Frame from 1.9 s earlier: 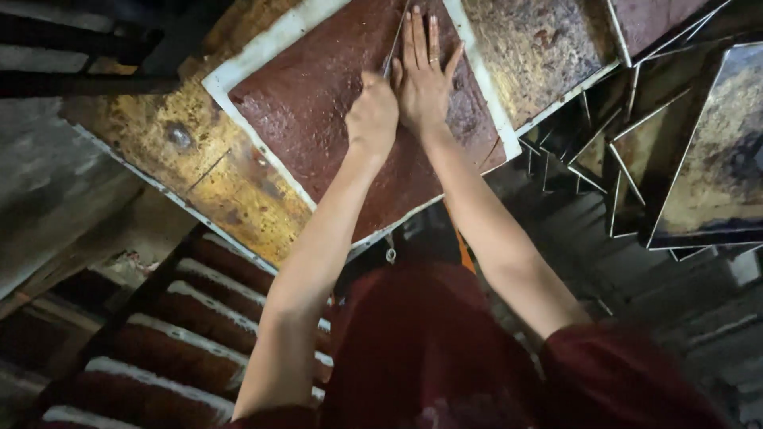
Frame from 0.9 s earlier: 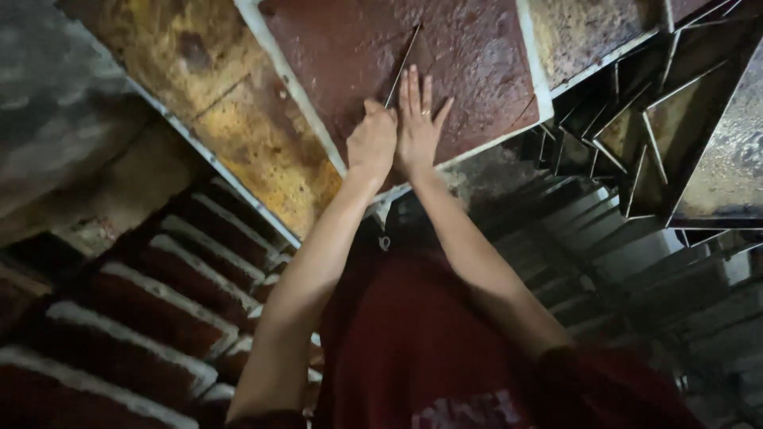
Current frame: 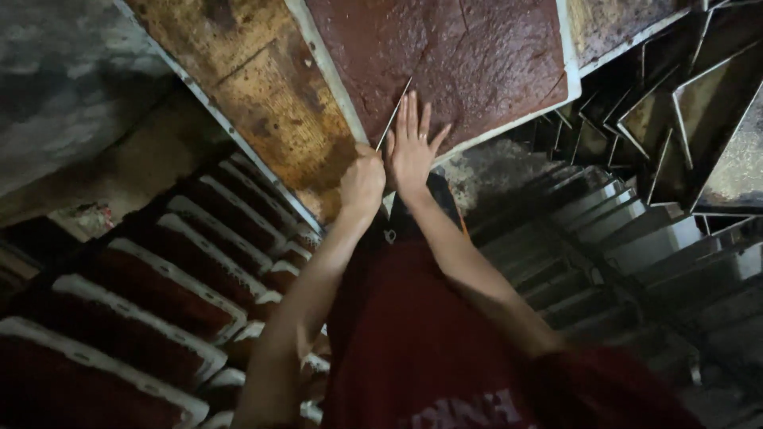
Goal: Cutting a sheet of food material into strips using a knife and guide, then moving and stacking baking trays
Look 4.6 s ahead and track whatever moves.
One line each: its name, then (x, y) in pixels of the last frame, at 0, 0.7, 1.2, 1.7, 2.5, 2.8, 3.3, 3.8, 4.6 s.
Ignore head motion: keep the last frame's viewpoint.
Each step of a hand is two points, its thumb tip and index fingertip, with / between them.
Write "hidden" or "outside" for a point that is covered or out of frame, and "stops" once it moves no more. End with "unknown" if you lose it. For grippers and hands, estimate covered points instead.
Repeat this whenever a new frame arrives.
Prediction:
long knife with black handle: (387, 129) (360, 177) (350, 190) outside outside outside (412, 15) (387, 65) (359, 118)
left hand: (375, 152)/(363, 154) (352, 196)/(340, 200) (345, 212)/(332, 217) outside outside (412, 6)/(403, 15) (386, 55)/(388, 59) (371, 98)/(367, 103) (351, 152)/(339, 158)
right hand: (389, 121)/(405, 90) (389, 126)/(403, 95) (392, 124)/(401, 93) outside outside outside (424, 3)/outside (398, 63)/(411, 21) (386, 77)/(402, 42)

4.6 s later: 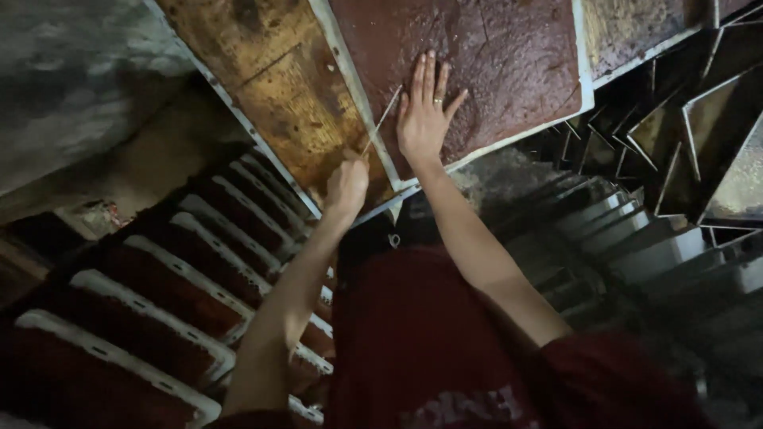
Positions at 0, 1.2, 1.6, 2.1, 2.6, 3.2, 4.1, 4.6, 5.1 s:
long knife with black handle: (374, 132) outside (413, 1) (399, 38) (373, 89) (345, 137) outside (368, 31) (365, 33)
left hand: (366, 165)/(353, 170) outside (387, 43)/(390, 44) (376, 76)/(372, 78) (355, 117)/(347, 121) (345, 162)/(337, 177) outside/(382, 1) (363, 58)/(351, 72) (360, 56)/(350, 68)
right hand: (405, 94)/(421, 62) outside outside (403, 45)/(417, 4) (387, 74)/(402, 37) (383, 73)/(399, 35) outside outside (370, 40)/outside

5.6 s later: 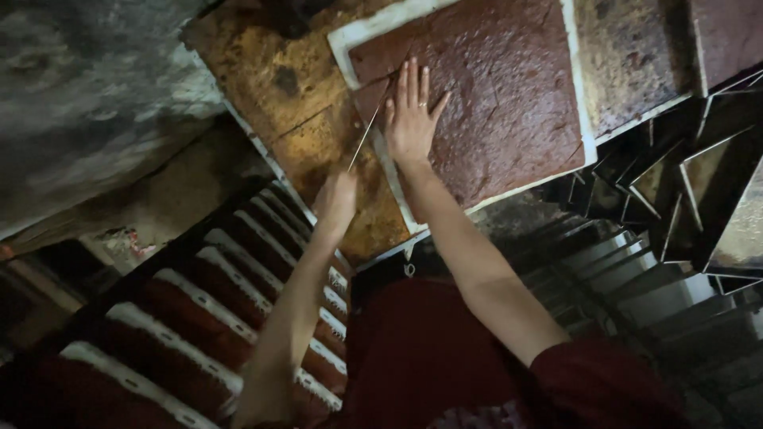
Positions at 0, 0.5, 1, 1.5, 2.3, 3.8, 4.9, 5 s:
long knife with black handle: (360, 147) (345, 83) (367, 59) (357, 82) (314, 133) (329, 133) stops
left hand: (352, 168)/(344, 176) (343, 110)/(335, 113) (364, 80)/(354, 94) (351, 119)/(350, 129) (321, 171)/(308, 179) (446, 90)/(443, 93) (439, 165)/(434, 164) (460, 176)/(456, 175)
right hand: (386, 95)/(404, 63) (355, 96)/(385, 51) (367, 77)/(381, 37) (365, 77)/(379, 38) (378, 44)/(397, 1) outside outside outside

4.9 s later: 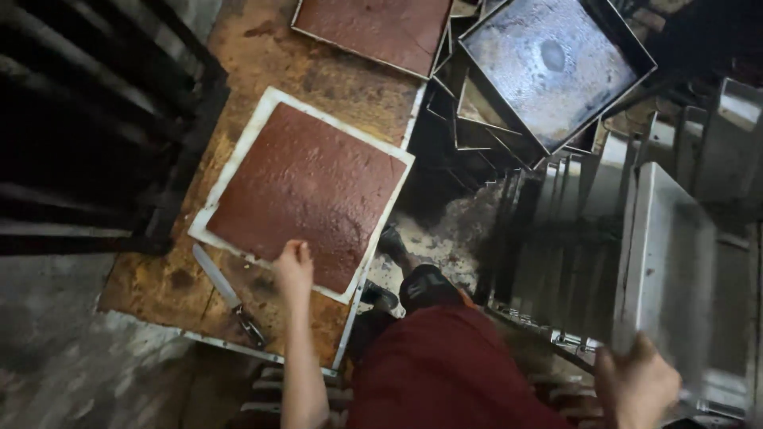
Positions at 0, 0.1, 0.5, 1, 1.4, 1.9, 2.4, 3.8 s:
brown sheet of cake: (308, 194) (308, 194) (308, 194) hidden hidden hidden hidden (299, 211)
white square cutting board: (303, 194) (303, 194) (303, 194) (303, 194) (303, 194) (302, 194) (277, 186) (120, 166)
silver square baking tray: (668, 274) (649, 252) (409, 165) (291, 191) (299, 192) (306, 191) (290, 176) (299, 210)
left hand: (305, 244)/(306, 246) (319, 239)/(321, 241) (336, 243)/(325, 242) (300, 262)/(290, 274) (301, 244)/(266, 268) (247, 230)/(239, 245) (246, 272)/(220, 280) (179, 267)/(182, 265)
right hand: (610, 353)/(626, 354) (622, 367)/(637, 373) (513, 195)/(527, 182) (352, 148)/(363, 139) (377, 154)/(418, 138) (356, 132)/(367, 126) (337, 105)/(315, 86) (375, 205)/(387, 206)

